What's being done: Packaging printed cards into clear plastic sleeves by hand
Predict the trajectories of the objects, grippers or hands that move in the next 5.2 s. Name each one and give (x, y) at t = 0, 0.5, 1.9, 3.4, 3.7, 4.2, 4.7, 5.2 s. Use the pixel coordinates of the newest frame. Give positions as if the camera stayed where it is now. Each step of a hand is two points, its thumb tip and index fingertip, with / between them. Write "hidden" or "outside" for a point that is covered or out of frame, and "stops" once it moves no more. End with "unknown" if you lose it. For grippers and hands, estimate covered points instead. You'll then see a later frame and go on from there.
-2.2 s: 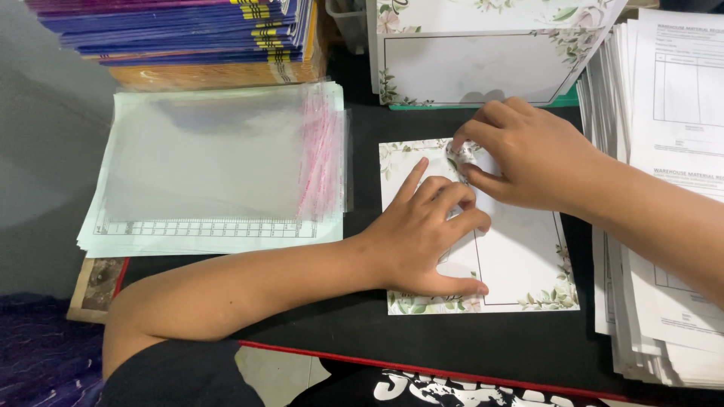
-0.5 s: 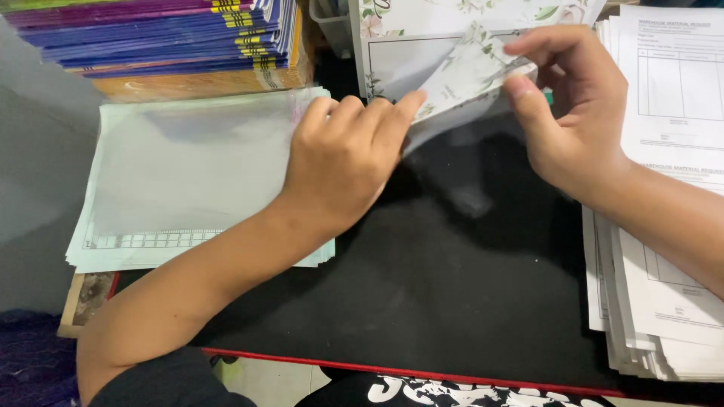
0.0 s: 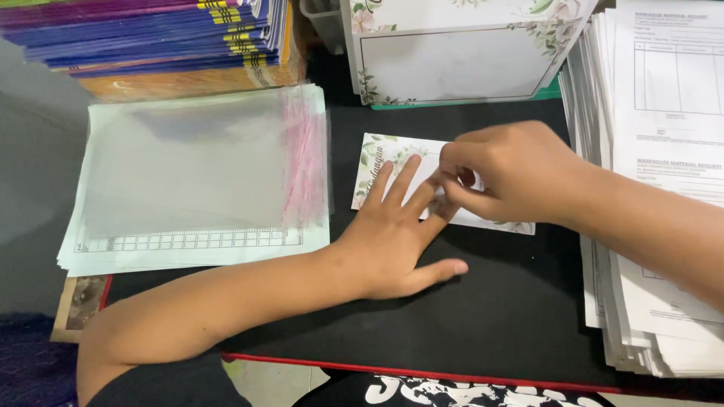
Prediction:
left hand: (459, 264)/(463, 189) (441, 231)/(418, 146) (469, 295)/(474, 203) (455, 264)/(441, 165) (454, 264)/(441, 165) (452, 265)/(438, 165) (452, 264)/(440, 164) (459, 303)/(454, 205)
right hand: (444, 179)/(470, 183) (458, 209)/(470, 226) (455, 159)/(485, 179) (457, 188)/(491, 201) (452, 189)/(485, 200) (446, 199)/(479, 219) (446, 193)/(476, 209) (461, 188)/(482, 199)

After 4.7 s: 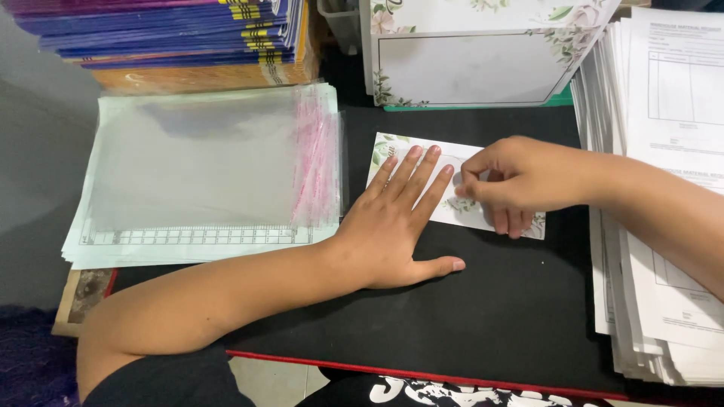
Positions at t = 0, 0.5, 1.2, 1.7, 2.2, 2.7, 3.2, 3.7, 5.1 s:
left hand: (461, 266)/(452, 165) (467, 305)/(465, 207) (469, 305)/(481, 225) (467, 291)/(457, 247) (462, 250)/(457, 178) (463, 250)/(459, 163) stops
right hand: (458, 194)/(488, 211) (473, 189)/(495, 201) (464, 194)/(491, 208) (461, 196)/(485, 210) (458, 197)/(481, 210) (459, 199)/(482, 210) (467, 216)/(493, 244) (475, 208)/(501, 235) (485, 207)/(499, 242)

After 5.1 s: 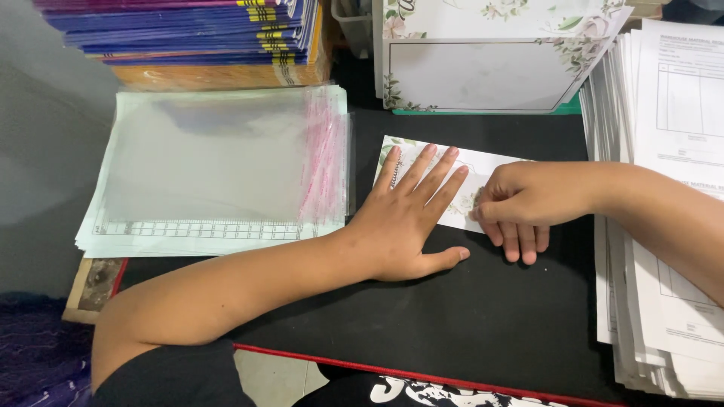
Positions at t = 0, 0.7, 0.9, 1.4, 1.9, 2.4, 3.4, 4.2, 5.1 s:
white floral invitation card: (462, 191) (453, 190) (453, 189) (451, 189) (458, 193) (461, 191) (467, 187) (476, 175) (456, 196)
clear plastic sleeve: hidden (221, 162) (224, 162) (230, 160) (223, 163) (227, 163) (237, 163) (282, 169) (292, 184)
left hand: (466, 255)/(469, 169) (313, 169)/(301, 156) (297, 176)/(284, 145) (264, 147)/(277, 150) (242, 120)/(254, 108) (305, 172)/(304, 138) (297, 140)/(303, 128) (354, 180)/(359, 171) (378, 225)/(387, 184)
right hand: (489, 213)/(501, 247) (467, 212)/(504, 246) (466, 214)/(501, 245) (466, 214)/(502, 246) (455, 199)/(468, 194) (452, 223)/(478, 148) (452, 181)/(476, 160) (472, 136)/(474, 157) (461, 158)/(441, 154)

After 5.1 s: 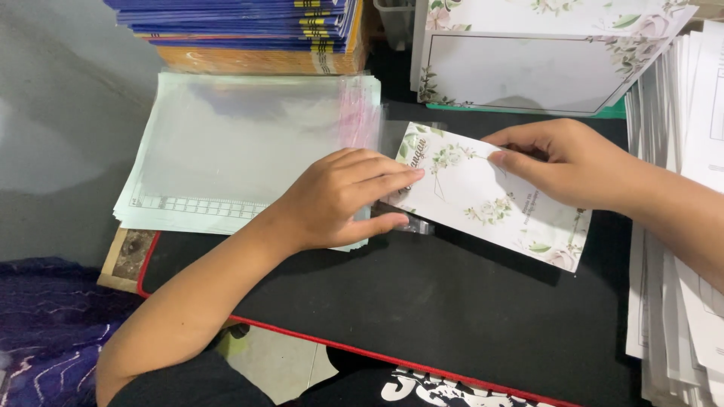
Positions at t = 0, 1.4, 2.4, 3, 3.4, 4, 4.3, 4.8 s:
white floral invitation card: (489, 194) (497, 184) (451, 144) (421, 156) (394, 173) (389, 170) (379, 171) (376, 169)
clear plastic sleeve: (328, 170) (355, 166) (330, 148) (356, 157) (379, 172) (380, 173) (373, 173) (373, 172)
left hand: (407, 217)/(420, 177) (394, 192)/(414, 157) (361, 146)/(381, 134) (386, 154)/(400, 149) (410, 172)/(421, 169) (417, 216)/(425, 150) (410, 195)/(423, 157) (404, 183)/(409, 174)
right hand: (496, 156)/(475, 152) (505, 138)/(474, 135) (523, 107)/(493, 112) (498, 144)/(544, 161) (489, 151)/(505, 150) (480, 187)/(457, 169) (478, 192)/(477, 177) (483, 202)/(467, 193)

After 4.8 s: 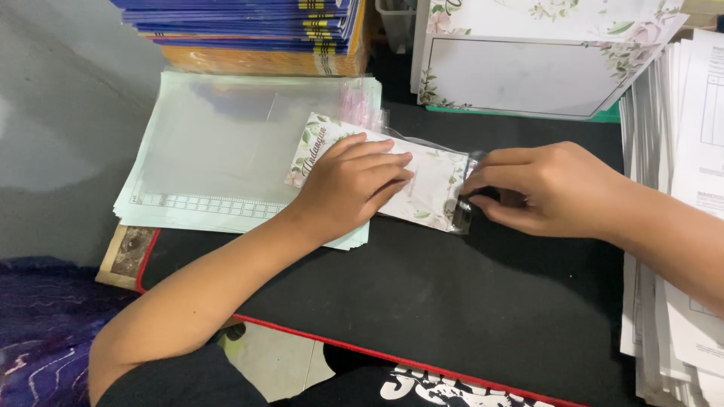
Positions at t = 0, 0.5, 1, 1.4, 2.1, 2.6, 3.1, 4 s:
white floral invitation card: (377, 170) (387, 163) (353, 166) (353, 168) (348, 170) (350, 175) (350, 206) (352, 191)
clear plastic sleeve: (373, 172) (382, 164) (382, 172) (382, 176) (371, 182) (375, 188) (380, 210) (386, 173)
left hand: (404, 184)/(409, 174) (393, 160)/(401, 150) (407, 179)/(417, 168) (418, 201)/(428, 160) (418, 242)/(428, 166) (417, 228)/(436, 171) (409, 222)/(415, 159) (384, 151)/(373, 143)
right hand: (481, 202)/(466, 193) (499, 172)/(475, 170) (499, 209)/(445, 191) (500, 203)/(452, 198) (474, 207)/(456, 154) (475, 196)/(478, 162) (478, 198)/(464, 165) (478, 198)/(455, 164)

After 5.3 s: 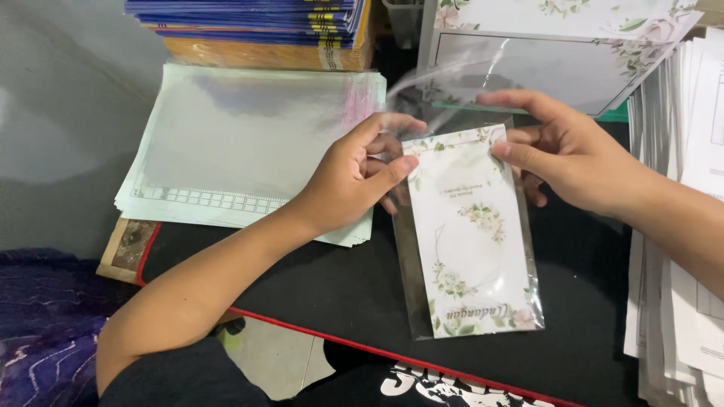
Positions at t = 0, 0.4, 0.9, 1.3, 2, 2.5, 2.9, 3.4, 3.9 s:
white floral invitation card: (469, 232) (471, 233) (466, 222) (422, 155) (202, 256) (202, 258) (202, 258) (206, 251) (189, 246)
clear plastic sleeve: (465, 215) (465, 229) (460, 221) (415, 158) (173, 270) (147, 276) (147, 276) (163, 265) (149, 260)
left hand: (412, 159)/(420, 130) (391, 153)/(409, 160) (417, 177)/(424, 141) (365, 144)/(379, 134) (139, 273)/(109, 258) (233, 300)/(177, 230) (204, 261)/(175, 240) (216, 261)/(168, 215) (168, 244)/(139, 204)
right hand: (499, 150)/(477, 108) (521, 145)/(490, 162) (499, 154)/(496, 96) (501, 159)/(482, 115) (476, 169)/(464, 138) (493, 168)/(480, 143) (491, 172)/(481, 147) (494, 173)/(482, 151) (491, 175)/(480, 155)

